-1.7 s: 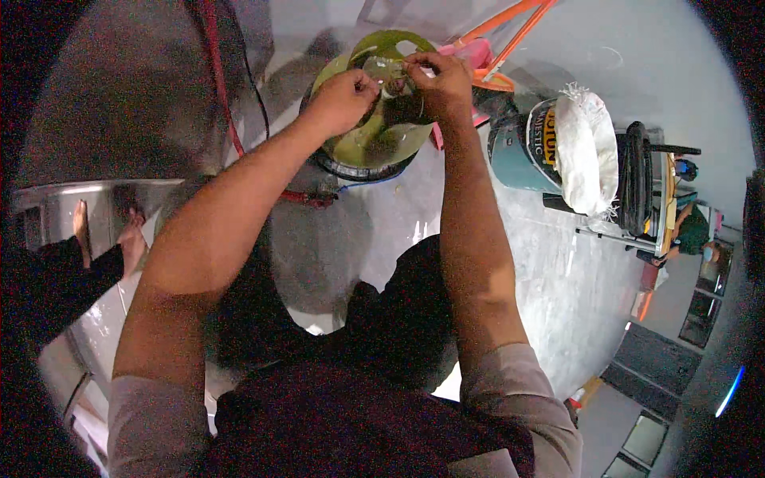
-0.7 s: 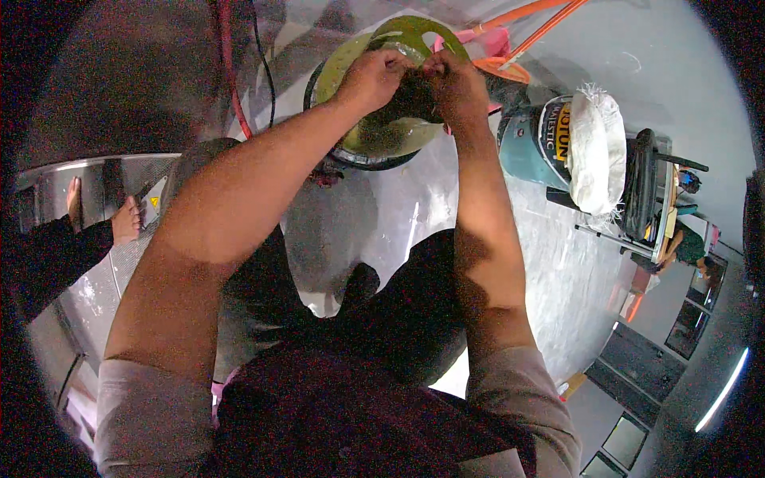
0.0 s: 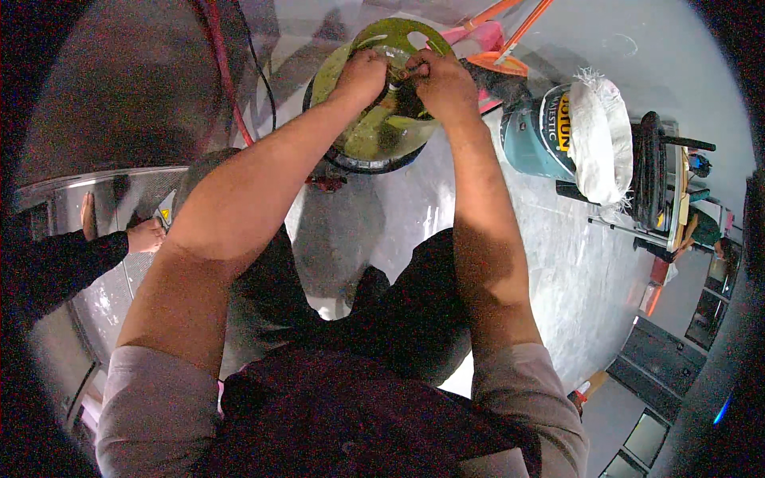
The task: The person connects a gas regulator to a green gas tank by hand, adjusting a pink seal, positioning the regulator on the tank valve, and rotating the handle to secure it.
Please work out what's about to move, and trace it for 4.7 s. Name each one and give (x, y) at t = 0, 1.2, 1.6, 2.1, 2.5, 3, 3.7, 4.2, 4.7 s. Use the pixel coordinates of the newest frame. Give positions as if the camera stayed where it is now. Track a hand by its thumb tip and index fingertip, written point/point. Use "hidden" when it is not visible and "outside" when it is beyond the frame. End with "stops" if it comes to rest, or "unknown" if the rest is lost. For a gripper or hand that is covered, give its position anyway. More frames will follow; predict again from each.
left hand: (384, 54)/(382, 59) (391, 27)/(415, 37) (395, 44)/(401, 59) (398, 53)/(399, 56) (396, 37)/(408, 50) (397, 55)/(408, 56) (397, 54)/(410, 60) (388, 33)/(412, 38) (384, 26)/(414, 33)
right hand: (420, 64)/(416, 61) (412, 49)/(413, 37) (445, 84)/(434, 70) (437, 90)/(429, 78) (414, 64)/(416, 56) (430, 69)/(428, 57) (425, 73)/(433, 67) (398, 49)/(413, 44) (399, 49)/(413, 44)

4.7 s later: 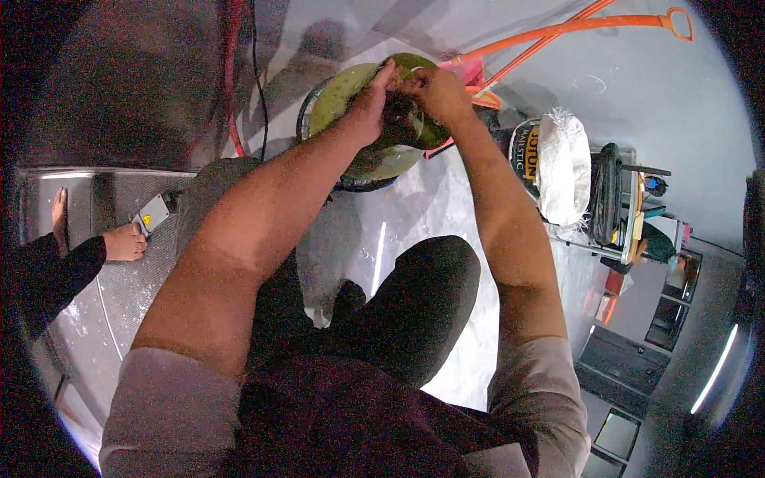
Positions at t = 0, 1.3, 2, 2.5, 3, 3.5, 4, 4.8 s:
left hand: (394, 60)/(418, 70) (399, 75)/(406, 77) (396, 68)/(409, 78) stops
right hand: (403, 83)/(413, 78) (421, 118)/(418, 109) (412, 117)/(415, 110) (413, 108)/(418, 101) (415, 105)/(419, 101) (408, 115)/(411, 105) (409, 106)/(413, 101) (406, 76)/(412, 85)

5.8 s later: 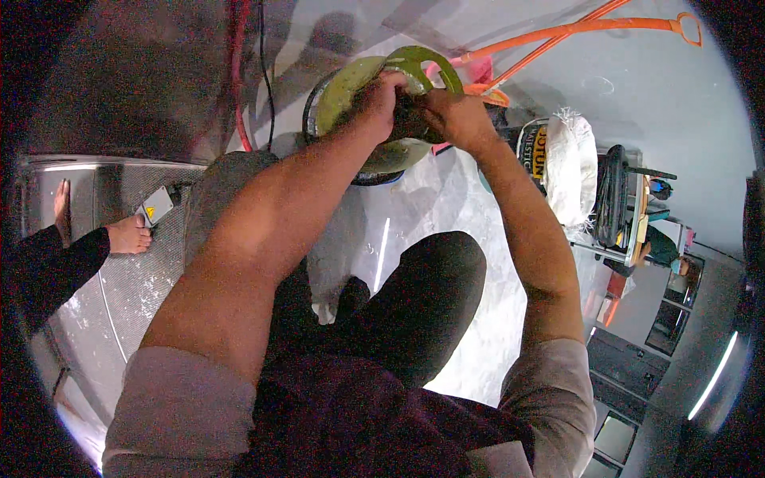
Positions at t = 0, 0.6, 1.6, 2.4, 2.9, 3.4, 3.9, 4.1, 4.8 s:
left hand: (406, 76)/(410, 77) (399, 69)/(406, 76) (404, 67)/(411, 76) (384, 76)/(391, 80) (392, 77)/(399, 75) (399, 86)/(397, 71) (393, 106)/(399, 78) (393, 106)/(398, 77) (389, 116)/(404, 85)
right hand: (429, 110)/(432, 101) (427, 107)/(430, 102) (415, 84)/(423, 84) (416, 66)/(416, 69) (431, 75)/(432, 71) (435, 71)/(435, 67) (435, 72)/(436, 67) (435, 72)/(436, 68) (431, 77)/(432, 69)

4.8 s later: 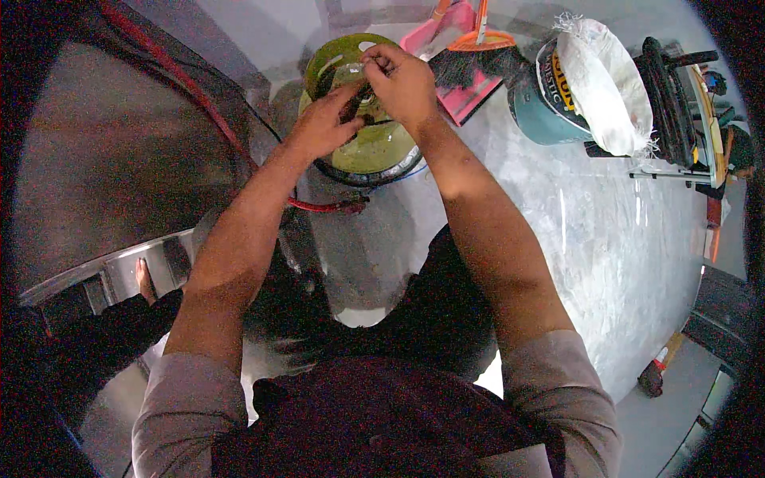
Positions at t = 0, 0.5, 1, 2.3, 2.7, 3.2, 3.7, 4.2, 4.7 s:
left hand: (361, 115)/(360, 79) (366, 104)/(358, 70) (352, 96)/(344, 74) (348, 82)/(344, 60) (353, 74)/(348, 65) (359, 72)/(352, 70) (368, 69)/(379, 75) (332, 60)/(362, 59) (337, 57)/(366, 57)
right hand: (370, 60)/(371, 52) (363, 60)/(368, 52) (365, 62)/(369, 55) (361, 87)/(371, 77) (381, 85)/(380, 82) (366, 64)/(375, 61) (394, 58)/(383, 50) (365, 62)/(364, 48) (362, 63)/(375, 57)

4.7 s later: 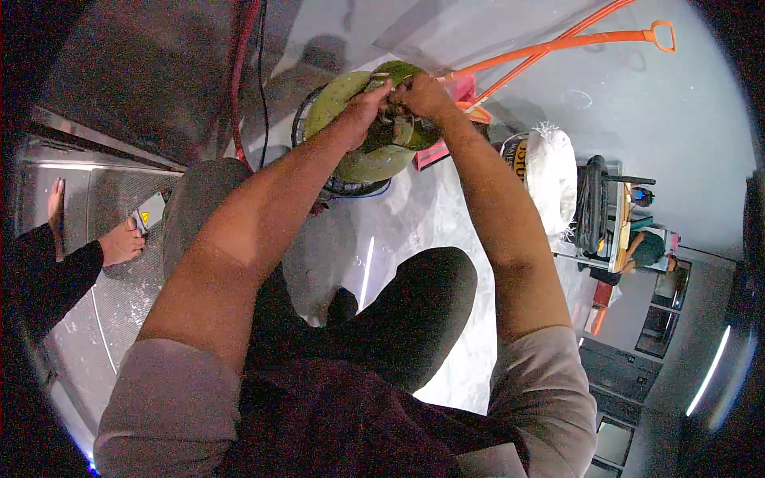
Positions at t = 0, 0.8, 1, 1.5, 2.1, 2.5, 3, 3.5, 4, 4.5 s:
left hand: (389, 75)/(405, 88) (388, 92)/(389, 92) (389, 92)/(386, 88) (392, 96)/(391, 93) (392, 113)/(397, 96) (393, 115)/(393, 99) (400, 115)/(396, 102) (398, 116)/(395, 98) (403, 112)/(396, 102) (387, 105)/(391, 100)
right hand: (393, 89)/(401, 88) (398, 92)/(401, 91) (398, 92)/(404, 87) (413, 105)/(405, 104) (420, 128)/(414, 116) (424, 126)/(424, 113) (426, 125)/(421, 116) (422, 127)/(418, 119) (420, 125)/(417, 119) (420, 119)/(418, 120)

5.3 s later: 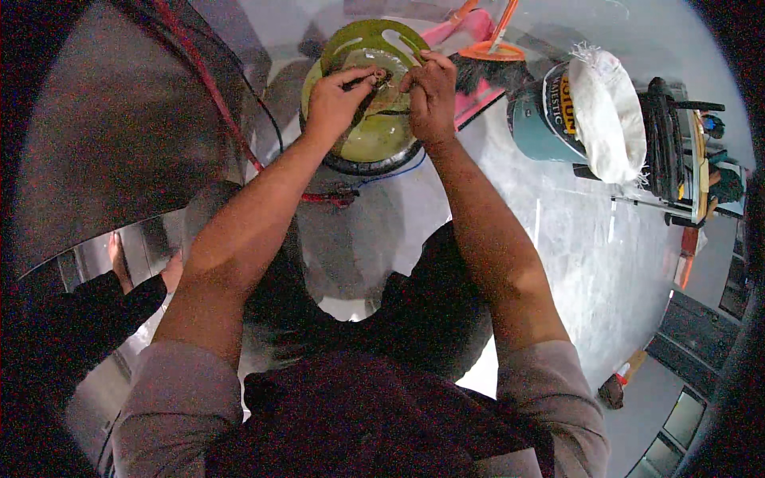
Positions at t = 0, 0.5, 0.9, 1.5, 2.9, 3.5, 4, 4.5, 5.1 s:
gas regulator with red hose: (342, 198) (342, 198) (342, 198) (365, 220) (370, 65) (384, 68) (391, 77) stops
left hand: (373, 79)/(375, 69) (382, 75)/(376, 63) (327, 154)/(317, 147) (370, 229)/(354, 218) (363, 69)/(364, 48) (379, 53)/(379, 43) (388, 66)/(391, 57) (403, 67)/(404, 48) (406, 55)/(402, 29)
right hand: (414, 80)/(407, 81) (408, 78)/(406, 73) (402, 74)/(400, 68) (402, 72)/(392, 66) (399, 80)/(403, 44) (405, 80)/(422, 42) (413, 82)/(425, 46) (419, 82)/(421, 65) (408, 66)/(408, 47)

